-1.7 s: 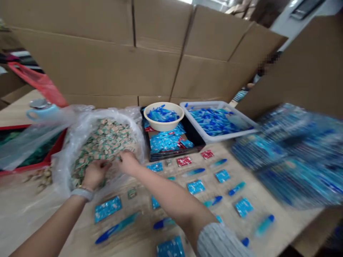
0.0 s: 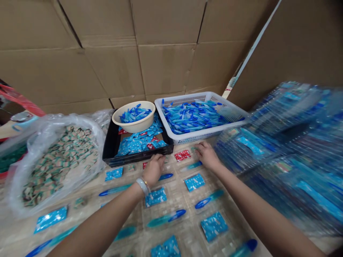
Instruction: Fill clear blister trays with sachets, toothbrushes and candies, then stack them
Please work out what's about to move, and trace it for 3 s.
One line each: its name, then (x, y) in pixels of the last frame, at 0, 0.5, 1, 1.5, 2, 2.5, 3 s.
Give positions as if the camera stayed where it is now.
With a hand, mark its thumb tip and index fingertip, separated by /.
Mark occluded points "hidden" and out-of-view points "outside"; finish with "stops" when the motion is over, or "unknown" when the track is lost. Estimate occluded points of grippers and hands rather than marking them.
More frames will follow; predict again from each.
small green-and-tan wrapped candy: (195, 150) (192, 150) (193, 151) (188, 156) stops
small green-and-tan wrapped candy: (163, 158) (164, 162) hidden hidden hidden (138, 169) (138, 169)
left hand: (164, 162)/(168, 159) (163, 162)/(166, 162) (171, 176)/(170, 162) (162, 187)/(162, 170) (63, 177)/(69, 174) (82, 171)/(85, 168) (85, 169)/(90, 165)
right hand: (197, 151)/(194, 147) (170, 167)/(166, 161) (197, 152)/(193, 148) (191, 159)/(189, 154) (90, 169)/(91, 164) (92, 165)/(95, 163) (94, 165)/(92, 164)

